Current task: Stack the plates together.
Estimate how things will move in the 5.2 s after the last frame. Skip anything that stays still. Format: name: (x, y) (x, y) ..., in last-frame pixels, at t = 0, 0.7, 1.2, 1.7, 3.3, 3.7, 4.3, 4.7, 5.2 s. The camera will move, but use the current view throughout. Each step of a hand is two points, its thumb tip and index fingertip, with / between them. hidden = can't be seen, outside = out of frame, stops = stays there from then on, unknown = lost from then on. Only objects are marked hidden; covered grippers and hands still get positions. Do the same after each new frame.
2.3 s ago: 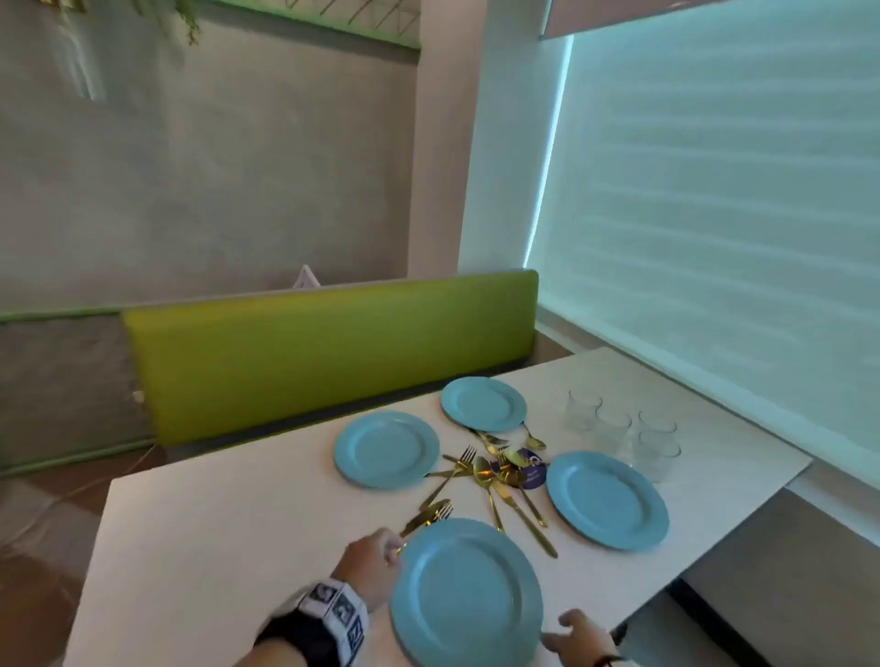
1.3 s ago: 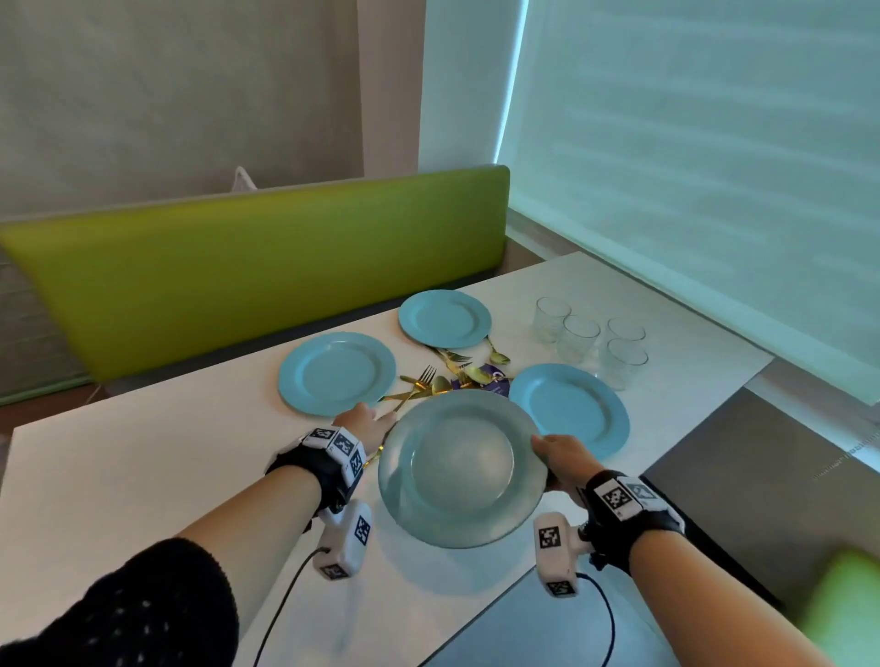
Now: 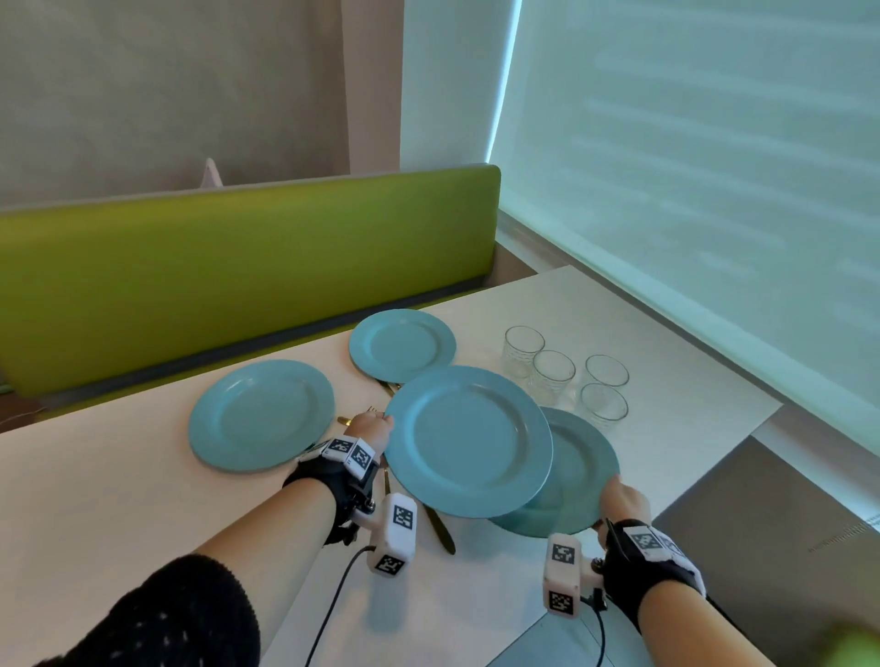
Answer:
light blue plate: (469, 440) (400, 450) (351, 408) (369, 386) hidden (303, 363) (314, 365) (333, 346) (264, 371)
light blue plate: (567, 474) (433, 456) (379, 416) (391, 399) hidden hidden hidden hidden hidden
light blue plate: (401, 344) (401, 344) (401, 344) (401, 344) (401, 344) (405, 342) (411, 340) (411, 321) (309, 373)
left hand: (390, 422)/(398, 429) (329, 411)/(340, 403) (266, 397)/(272, 410) (210, 427)/(215, 450) unknown
right hand: (612, 481)/(595, 497) (524, 452)/(500, 457) (452, 381)/(439, 392) (454, 360)/(438, 378) (450, 338)/(457, 347) unknown

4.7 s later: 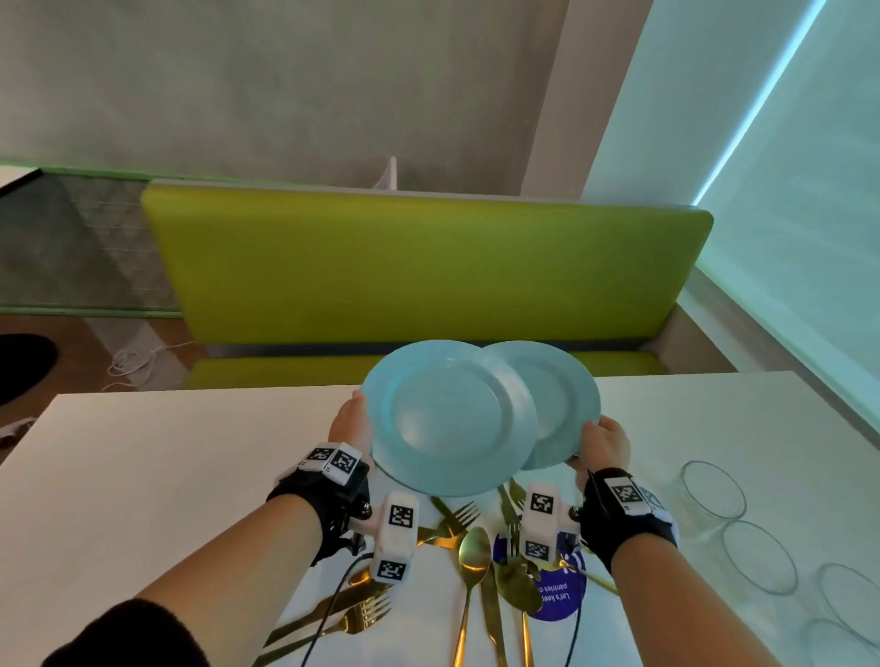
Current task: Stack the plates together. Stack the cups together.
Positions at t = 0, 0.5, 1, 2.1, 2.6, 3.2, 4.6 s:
light blue plate: (448, 417) (372, 436) (207, 493) (96, 487) (97, 467) (78, 467) (78, 467)
light blue plate: (550, 403) (407, 436) hidden hidden hidden hidden hidden
clear glass cup: (839, 646) (839, 646) hidden hidden hidden hidden (815, 665)
left hand: (360, 388)/(367, 400) (266, 399)/(285, 408) (108, 470)/(131, 467) outside outside (79, 419)/(65, 421) (614, 513)/(604, 496)
right hand: (583, 428)/(577, 417) (477, 455)/(467, 439) (296, 502)/(273, 494) (168, 472)/(208, 453) (159, 432)/(180, 457) (257, 442)/(273, 465) (763, 664)/outside

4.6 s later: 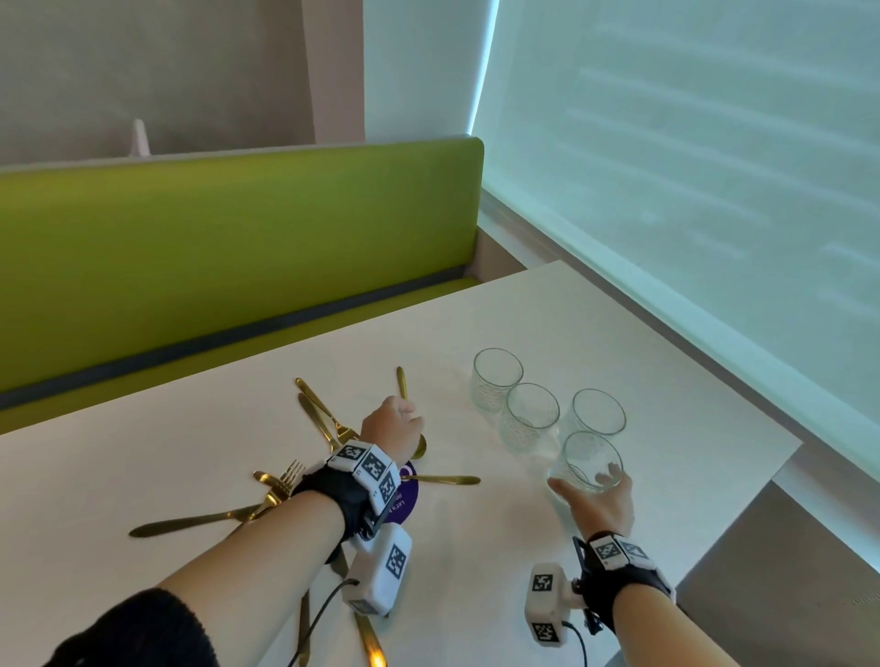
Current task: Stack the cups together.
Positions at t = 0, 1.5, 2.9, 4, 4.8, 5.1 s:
clear glass cup: (587, 465) (409, 403) outside outside outside outside
clear glass cup: (529, 415) (532, 412) outside outside outside outside
left hand: (416, 415)/(411, 404) (430, 443)/(392, 401) outside outside outside outside
right hand: (551, 480)/(603, 469) (500, 430)/(545, 417) outside outside outside outside

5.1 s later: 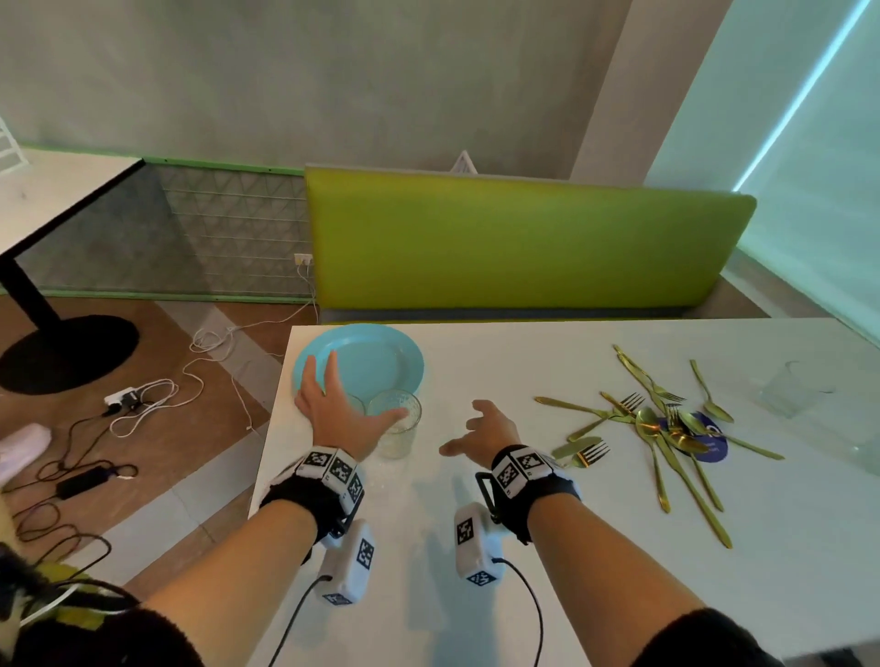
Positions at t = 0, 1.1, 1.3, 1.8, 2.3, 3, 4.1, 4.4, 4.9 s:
clear glass cup: (795, 389) (795, 389) (795, 389) (798, 390) (797, 393) (789, 396) (665, 399) (516, 440) (371, 485)
clear glass cup: (868, 454) (868, 454) (868, 454) (868, 454) (868, 454) outside (734, 423) (575, 446) (440, 478)
left hand: (407, 407)/(333, 353) (703, 349)/(687, 338) (708, 349)/(692, 339) (730, 365)/(702, 345) (820, 426)/(776, 379) (815, 421)/(766, 383) (693, 435)/(645, 389) (548, 482)/(495, 427) (394, 527)/(346, 474)
right hand: (442, 445)/(476, 404) (787, 409)/(824, 418) (781, 404)/(827, 410) (777, 394)/(806, 396) (787, 406)/(787, 399) (876, 463)/outside (712, 438)/(738, 424) (556, 473)/(578, 448) (422, 519)/(451, 475)

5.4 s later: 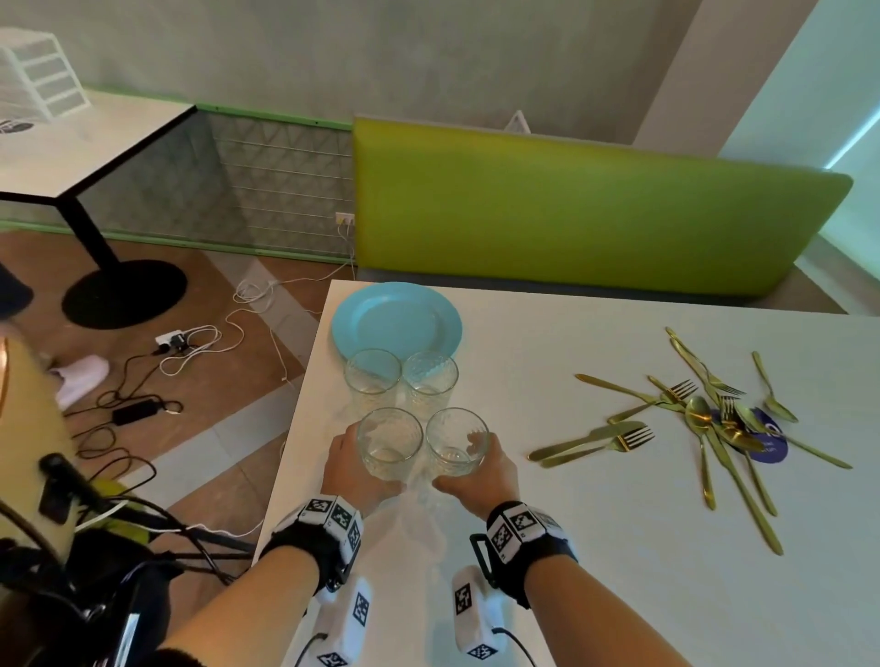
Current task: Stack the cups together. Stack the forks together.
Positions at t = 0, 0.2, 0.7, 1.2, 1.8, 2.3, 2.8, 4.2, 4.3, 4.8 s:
clear glass cup: (389, 443) (387, 442) (365, 434) (362, 424) (362, 424) (362, 424) (362, 424) (362, 424) (362, 424) hidden
clear glass cup: (455, 443) (455, 443) (431, 436) (421, 422) stops
gold fork: (657, 400) (657, 400) (657, 400) (657, 400) (657, 400) (657, 400) (663, 397) (617, 375) (632, 373) (675, 383)
gold fork: (602, 447) (602, 447) (602, 447) (602, 447) (602, 447) (602, 447) (602, 447) (645, 404) (653, 399) (671, 389)
left hand: (407, 488)/(371, 424) (406, 483)/(369, 426) (382, 471)/(345, 420) (393, 471)/(305, 413) (536, 364)/(514, 327) (644, 395)/(637, 390) (641, 402)/(649, 412) (617, 380)/(623, 391) (637, 383)/(644, 391) (668, 400)/(694, 402)
right hand: (435, 479)/(469, 440) (436, 479)/(469, 437) (415, 476)/(447, 430) (430, 476)/(460, 422) (568, 423)/(590, 379) (721, 440)/(739, 438) (711, 453)/(716, 452) (645, 395)/(656, 413) (654, 391)/(666, 406) (674, 393)/(685, 406)

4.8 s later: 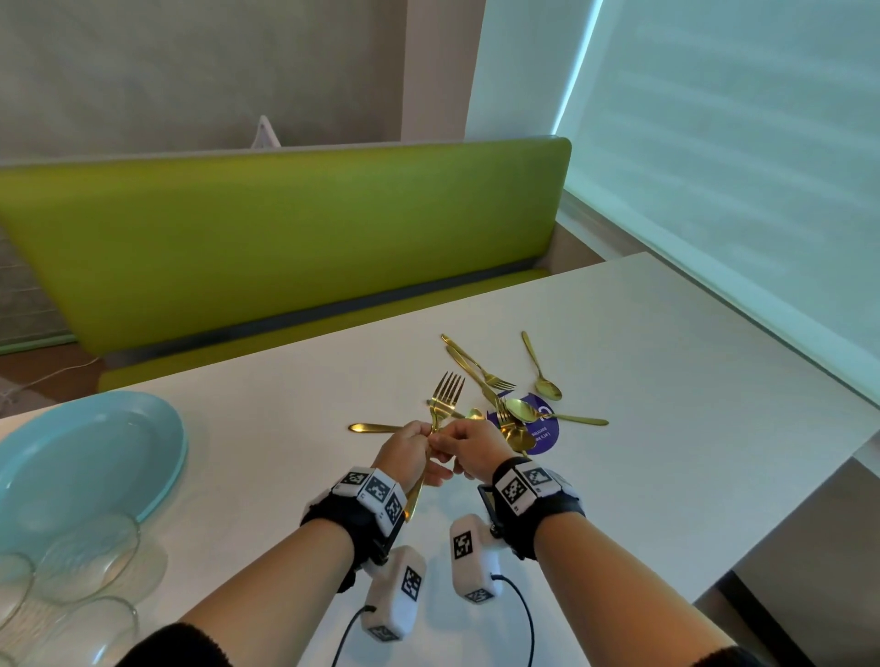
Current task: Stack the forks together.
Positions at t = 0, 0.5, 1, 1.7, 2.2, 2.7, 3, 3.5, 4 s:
gold fork: (435, 417) (441, 412) (426, 409) (426, 388) (409, 379) (398, 376) (400, 375) (420, 374) (418, 371)
gold fork: (437, 419) (441, 415) (426, 412) (426, 393) (411, 387) (400, 384) (400, 383) (421, 380) (418, 378)
gold fork: (508, 426) (508, 426) (517, 445) (458, 388) (422, 391) (415, 386) (425, 381) (426, 387) (419, 384)
left hand: (423, 447)/(445, 442) (436, 421)/(448, 431) (423, 417)/(436, 424) (427, 392)/(438, 402) (419, 387)/(430, 396) (406, 376)/(411, 392) (407, 379)/(411, 391) (423, 380)/(437, 389) (414, 377)/(434, 383)
right hand: (429, 434)/(437, 450) (521, 444)/(520, 460) (530, 465)/(541, 467) (459, 413)/(464, 418) (421, 413)/(428, 415) (417, 401)/(422, 407) (428, 397)/(431, 402) (424, 407)/(430, 412) (416, 405)/(424, 406)

